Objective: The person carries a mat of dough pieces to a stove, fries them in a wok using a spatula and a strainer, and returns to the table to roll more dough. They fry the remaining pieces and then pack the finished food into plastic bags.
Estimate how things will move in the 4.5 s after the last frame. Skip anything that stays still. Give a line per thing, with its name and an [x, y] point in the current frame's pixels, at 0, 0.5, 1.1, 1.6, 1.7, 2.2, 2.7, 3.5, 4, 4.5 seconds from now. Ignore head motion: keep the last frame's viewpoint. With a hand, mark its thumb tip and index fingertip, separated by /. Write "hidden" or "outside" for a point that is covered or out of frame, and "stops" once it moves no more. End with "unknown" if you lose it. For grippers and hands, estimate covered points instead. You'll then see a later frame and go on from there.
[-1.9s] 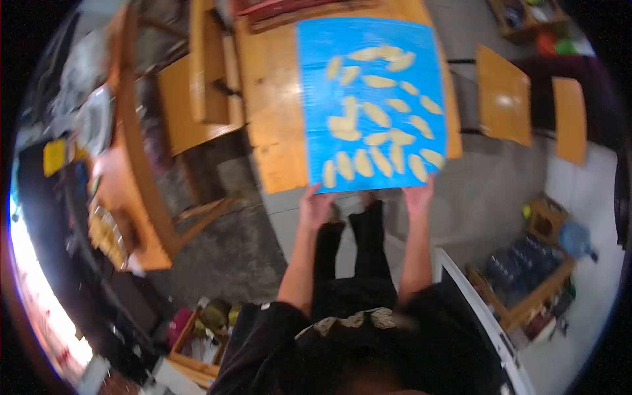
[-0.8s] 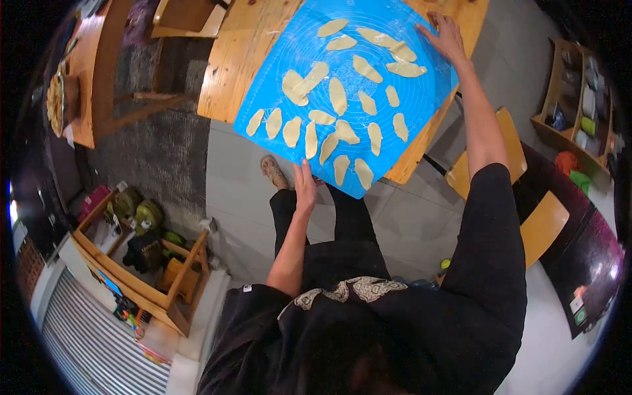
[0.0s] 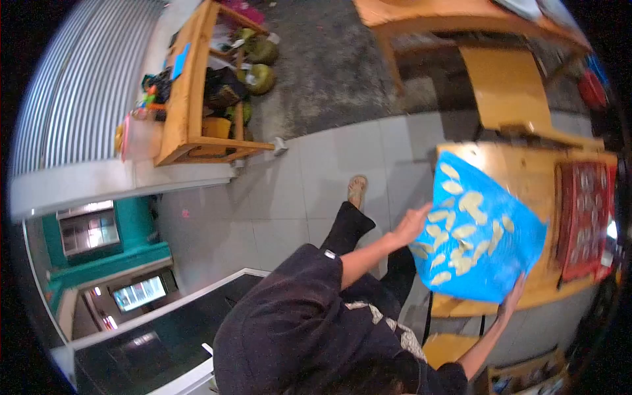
large blue silicone mat: [476, 232] [475, 230] [478, 210] [478, 206] [476, 201] [480, 200] [568, 195] stops
red-handled mesh strainer: hidden hidden hidden hidden hidden hidden [577, 325] [577, 325] [577, 325] [585, 314]
flat oval dough piece: hidden hidden hidden [467, 281] [474, 273] [474, 254] [527, 275] hidden hidden hidden
flat oval dough piece: hidden hidden hidden [442, 287] [446, 276] [456, 258] [516, 284] hidden hidden hidden
flat oval dough piece: hidden hidden hidden [448, 279] [449, 266] [465, 246] [521, 273] hidden hidden hidden
left hand: [425, 215]/[432, 203] [408, 186]/[417, 177] [445, 181]/[449, 172] [442, 205]/[446, 192] [438, 203]/[439, 189] [427, 207]/[427, 196] [544, 252]/[549, 239] [587, 289]/[588, 286] [593, 291]/[586, 299] [579, 294]/[574, 292]
right hand: [523, 274]/[521, 265] [516, 241]/[513, 236] [530, 225]/[527, 216] [537, 236]/[542, 225] [534, 227]/[538, 217] [528, 185]/[529, 183] [552, 218]/[544, 208] [590, 293]/[588, 281] [574, 303]/[571, 303] [571, 330]/[573, 333]

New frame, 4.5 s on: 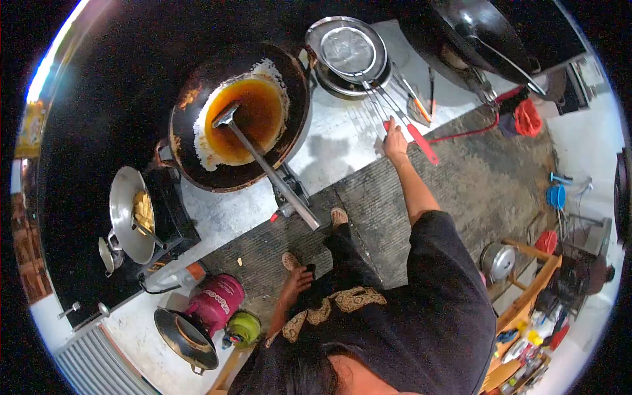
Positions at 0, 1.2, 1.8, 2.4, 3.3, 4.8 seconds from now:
red-handled mesh strainer: [348, 49] [112, 252] [115, 254] [105, 240] [106, 237] [117, 230]
metal spatula: [148, 233] [148, 233] [118, 235] [119, 231] [124, 237] [114, 239]
batch of golden fried dough pieces: [143, 212] [143, 212] [143, 212] [138, 213] [133, 219] [121, 211]
left hand: [298, 267]/[303, 266] [161, 316]/[164, 310] [140, 323]/[146, 322] [127, 312]/[132, 310] [124, 307]/[130, 306] [125, 297]/[132, 297]
right hand: [387, 136]/[392, 118] [156, 294]/[139, 276] [137, 244]/[133, 237] [127, 237]/[130, 229] [118, 228]/[123, 228] [119, 242]/[123, 237]

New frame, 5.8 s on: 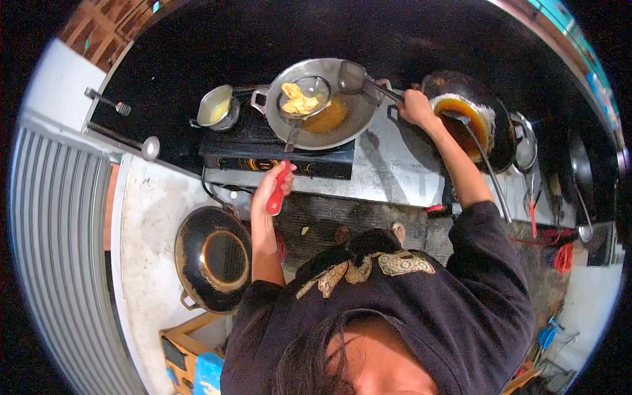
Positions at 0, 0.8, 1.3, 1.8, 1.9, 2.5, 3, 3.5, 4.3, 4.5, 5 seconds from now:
red-handled mesh strainer: [304, 98] [299, 84] [290, 96] [302, 102] [309, 100] [314, 101] [308, 103] [303, 100] [308, 103] [315, 103] [296, 101]
metal spatula: [373, 86] [333, 113] [347, 105] [358, 93] [354, 91] [346, 95] [351, 101] [342, 114] [349, 78] [332, 81] [339, 73]
batch of golden fried dough pieces: [298, 100] [291, 88] [283, 97] [305, 99] [313, 97] [313, 104] [299, 105] [297, 99] [302, 101] [309, 102] [295, 99]
left hand: [283, 161]/[294, 168] [263, 149]/[274, 155] [266, 160]/[278, 169] [289, 157]/[297, 166] [293, 156]/[302, 165] [294, 159]/[303, 167] [288, 155]/[297, 161] [276, 152]/[285, 157] [282, 174]/[290, 184] [283, 176]/[290, 186] [277, 179]/[286, 187]
right hand: [399, 104]/[405, 101] [357, 117]/[364, 123] [369, 114]/[371, 120] [390, 104]/[394, 105] [389, 105]/[393, 101] [384, 119]/[385, 110] [400, 125]/[397, 112] [405, 139]/[396, 122] [393, 111]/[387, 95] [383, 103]/[372, 88] [388, 101]/[379, 84]

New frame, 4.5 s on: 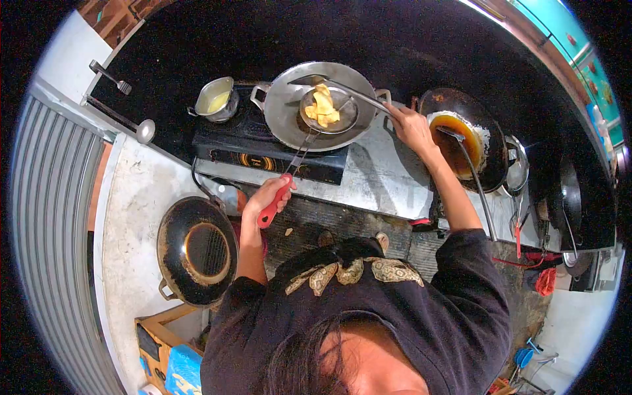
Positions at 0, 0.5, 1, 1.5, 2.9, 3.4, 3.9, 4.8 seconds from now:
red-handled mesh strainer: [329, 110] [312, 104] [294, 85] [312, 81] [307, 81] [319, 96] [468, 89] [519, 161]
metal spatula: [348, 90] [357, 83] [371, 115] [362, 120] [360, 136] stops
batch of golden fried dough pieces: [322, 107] [308, 101] [290, 84] [309, 78] [305, 78] [319, 95] [470, 87] [521, 160]
left hand: [287, 177]/[292, 188] [280, 180]/[288, 189] [270, 160]/[279, 169] [290, 158]/[297, 167] [294, 154]/[300, 163] [334, 166]/[340, 172] [493, 182]/[490, 190] [522, 207]/[521, 214]
right hand: [395, 120]/[387, 103] [401, 118]/[396, 101] [402, 149]/[399, 134] [381, 151]/[383, 146] [399, 202]/[402, 195] [456, 287]/[456, 289] [477, 306]/[473, 311] [472, 332]/[469, 334]

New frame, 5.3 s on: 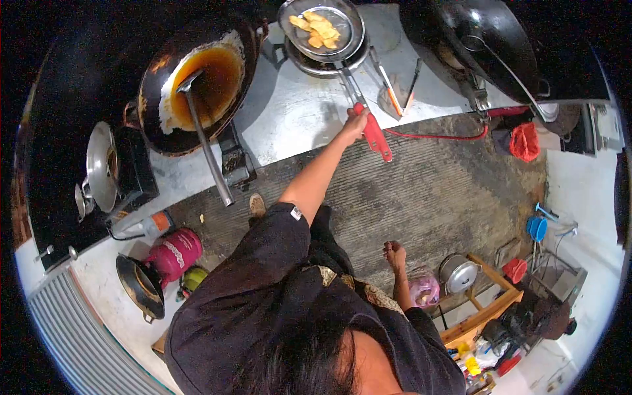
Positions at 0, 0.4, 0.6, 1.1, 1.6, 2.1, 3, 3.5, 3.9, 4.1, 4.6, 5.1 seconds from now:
flat oval dough piece: hidden hidden hidden hidden [220, 392] [220, 388] [202, 379] [179, 352] [212, 385] [223, 394] [217, 390] [205, 387]
flat oval dough piece: hidden hidden hidden hidden outside outside outside [227, 391] outside outside outside [209, 393]
left hand: [367, 106]/[357, 110] [334, 172]/[332, 157] [275, 227]/[273, 209] [199, 369]/[194, 359] [235, 391]/[237, 390] [230, 394]/outside outside [235, 393]/[236, 393] outside outside [228, 392]/[230, 386] [223, 389]/[222, 391]
right hand: [388, 242]/[386, 244] [343, 186]/[325, 183] [292, 182]/[272, 185] [269, 246]/[274, 236] [214, 378]/[212, 377] [219, 384]/[217, 386] [203, 379]/[202, 378] [181, 350]/[180, 349] outside/[221, 394] [227, 393]/[224, 393] [218, 390]/[217, 389] [204, 387]/[205, 384]

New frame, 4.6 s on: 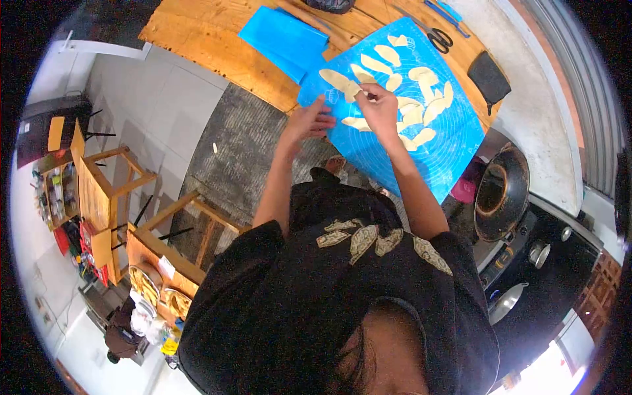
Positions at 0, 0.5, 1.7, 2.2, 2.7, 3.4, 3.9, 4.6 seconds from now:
flat oval dough piece: [359, 92] [413, 137] [430, 174] [464, 207] [497, 303] [492, 303] stops
flat oval dough piece: [352, 92] [402, 141] [450, 189] [503, 243] [514, 319] [516, 309] [516, 304] [516, 309]
flat oval dough piece: [334, 79] [341, 83] [336, 76] [353, 62] [517, 210] [516, 260] [515, 270] hidden
left hand: [322, 98]/[326, 111] [337, 84]/[335, 66] [330, 70]/[330, 67] [351, 54]/[349, 48] [515, 202]/[517, 193] [516, 251]/[517, 249] [513, 262]/[515, 258] [519, 283]/[521, 283]
right hand: [356, 94]/[358, 86] [418, 137]/[412, 130] [433, 175]/[430, 168] [472, 216]/[469, 208] [500, 306]/[499, 304] [499, 313]/[499, 312] [504, 296]/[506, 293] [473, 325]/[477, 329]

